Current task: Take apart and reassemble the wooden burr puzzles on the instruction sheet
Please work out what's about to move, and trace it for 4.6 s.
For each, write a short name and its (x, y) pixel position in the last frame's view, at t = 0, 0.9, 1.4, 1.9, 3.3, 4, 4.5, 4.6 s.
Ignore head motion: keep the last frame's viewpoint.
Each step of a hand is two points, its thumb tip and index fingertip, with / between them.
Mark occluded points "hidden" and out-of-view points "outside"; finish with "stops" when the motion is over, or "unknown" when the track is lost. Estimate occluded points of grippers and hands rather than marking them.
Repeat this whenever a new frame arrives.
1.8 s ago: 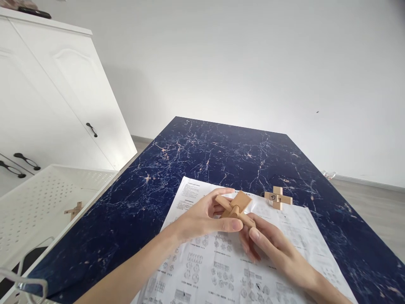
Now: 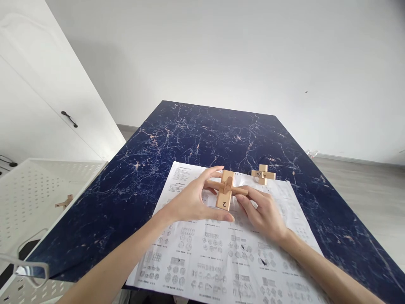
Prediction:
slotted wooden slat marked 1: (227, 183) (227, 188) (228, 185) (226, 185) (233, 184) stops
slotted wooden slat marked 2: (225, 193) (226, 200) (226, 198) (225, 196) hidden (233, 198) stops
notched wooden slat marked 3: (235, 190) (236, 194) (236, 192) (235, 192) (239, 198) stops
left hand: (231, 223)/(224, 167) (236, 224)/(232, 183) (238, 217)/(229, 181) (238, 213)/(228, 185) unknown
right hand: (238, 195)/(228, 195) (239, 199)/(235, 210) (239, 197)/(239, 215) (237, 196)/(241, 214) (244, 193)/(251, 217) (243, 193)/(255, 215) stops

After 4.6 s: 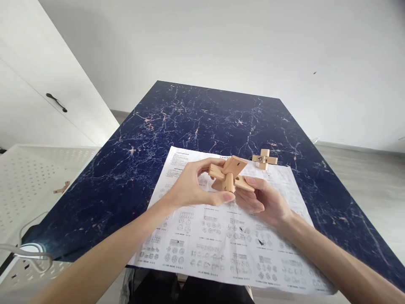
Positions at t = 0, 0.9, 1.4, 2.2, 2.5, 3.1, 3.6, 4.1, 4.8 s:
slotted wooden slat marked 1: (232, 171) (232, 166) (226, 173) (197, 147) (194, 152) (189, 158) (183, 157) (169, 157) (169, 157)
slotted wooden slat marked 2: (229, 182) (228, 175) (231, 168) (234, 159) (232, 161) (230, 162) (231, 162) (227, 170) (220, 186)
notched wooden slat marked 3: (239, 182) (239, 177) (243, 172) (241, 162) (240, 163) (238, 165) (237, 166) (233, 172) (231, 187)
left hand: (235, 200)/(234, 167) (236, 189)/(234, 157) (232, 176)/(237, 165) (200, 146)/(205, 147) (189, 154)/(198, 154) (185, 155)/(188, 162) (177, 154)/(182, 154) (211, 166)/(211, 154) (237, 214)/(238, 165)
right hand: (243, 178)/(253, 200) (243, 175)/(255, 194) (245, 169)/(254, 189) (249, 165)/(257, 181) (248, 165)/(255, 183) (246, 166)/(254, 184) (246, 166)/(255, 185) (242, 172)/(250, 192) (236, 185)/(250, 204)

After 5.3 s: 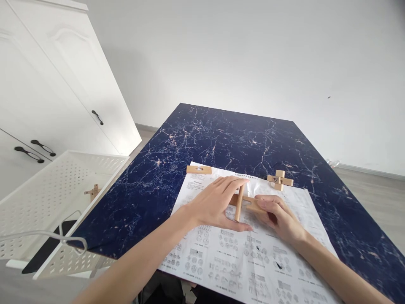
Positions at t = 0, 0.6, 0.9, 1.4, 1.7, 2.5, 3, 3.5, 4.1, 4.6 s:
slotted wooden slat marked 2: (240, 202) (240, 204) (240, 204) (240, 204) (241, 205) (248, 204) (245, 202) stops
notched wooden slat marked 3: (249, 203) (250, 204) (250, 204) (251, 204) (252, 205) (254, 203) (255, 202) stops
left hand: (255, 233)/(255, 184) (254, 233)/(250, 190) (255, 235)/(250, 191) (255, 234)/(250, 190) (254, 234)/(250, 191) (259, 237)/(252, 188) (253, 234)/(252, 185) stops
right hand: (255, 199)/(269, 222) (257, 199)/(272, 221) (256, 199)/(271, 222) (256, 198)/(271, 221) (256, 201)/(273, 221) (262, 196)/(277, 217) (263, 194)/(278, 216) (264, 194)/(279, 216) (266, 194)/(281, 214) (266, 193)/(283, 214)

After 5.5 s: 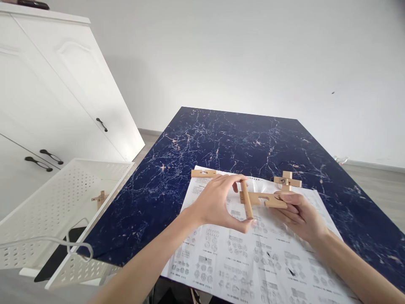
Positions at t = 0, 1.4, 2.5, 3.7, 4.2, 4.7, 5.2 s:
slotted wooden slat marked 2: (247, 199) (248, 200) (248, 199) (248, 196) (248, 197) (243, 193) (222, 177)
notched wooden slat marked 3: (263, 199) (263, 198) (265, 196) (264, 194) (266, 196) (273, 186) (265, 189)
left hand: (253, 227)/(251, 181) (255, 229)/(252, 181) (255, 227)/(251, 180) (254, 222)/(247, 178) (253, 224)/(251, 179) (250, 218)/(246, 177) (231, 186)/(217, 163)
right hand: (278, 194)/(298, 213) (271, 191)/(285, 211) (271, 191)/(287, 210) (270, 190)/(284, 208) (271, 190)/(286, 209) (280, 184)/(296, 203) (275, 185)/(289, 205)

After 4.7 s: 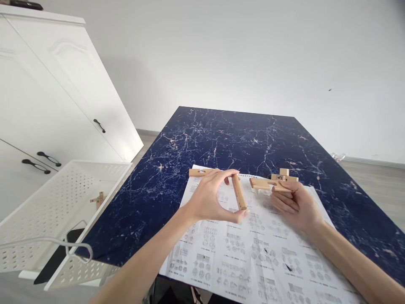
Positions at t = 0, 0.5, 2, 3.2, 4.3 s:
slotted wooden slat marked 2: (239, 192) (219, 176) (213, 172) stops
notched wooden slat marked 3: (270, 184) (262, 187) (230, 174) (219, 171) (210, 176)
left hand: (246, 216)/(242, 175) (228, 185)/(214, 162) (230, 180)/(227, 177) (219, 178)/(227, 175) (232, 191)/(237, 197)
right hand: (276, 181)/(292, 200) (271, 183)/(285, 202) (259, 190)/(264, 209) (262, 190)/(267, 202) (266, 181)/(269, 177)

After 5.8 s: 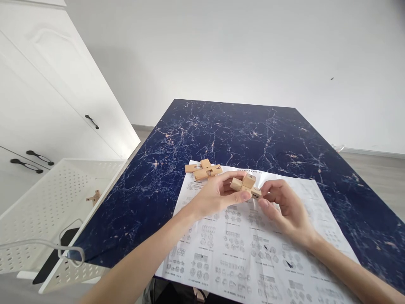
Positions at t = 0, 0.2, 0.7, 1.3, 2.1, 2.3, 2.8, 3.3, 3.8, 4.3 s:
chunky wooden cross burr puzzle: (246, 187) (248, 187) (250, 198) (249, 204) (247, 200) (248, 201) (250, 207) (257, 220) (252, 197) (248, 195)
left hand: (253, 195)/(250, 175) (255, 200)/(252, 175) (263, 221)/(256, 188) (262, 228)/(258, 202) (260, 225)/(249, 194) (260, 223)/(248, 193) (264, 233)/(256, 199) (262, 244)/(261, 224) (263, 225)/(257, 180) (261, 221)/(252, 182)
right hand: (259, 198)/(263, 194) (257, 194)/(259, 193) (258, 199)/(256, 195) (258, 204)/(253, 200) (256, 200)/(257, 201) (256, 199)/(258, 200) (260, 205)/(256, 205) (271, 219)/(254, 212) (261, 201)/(259, 195) (259, 199)/(257, 193)

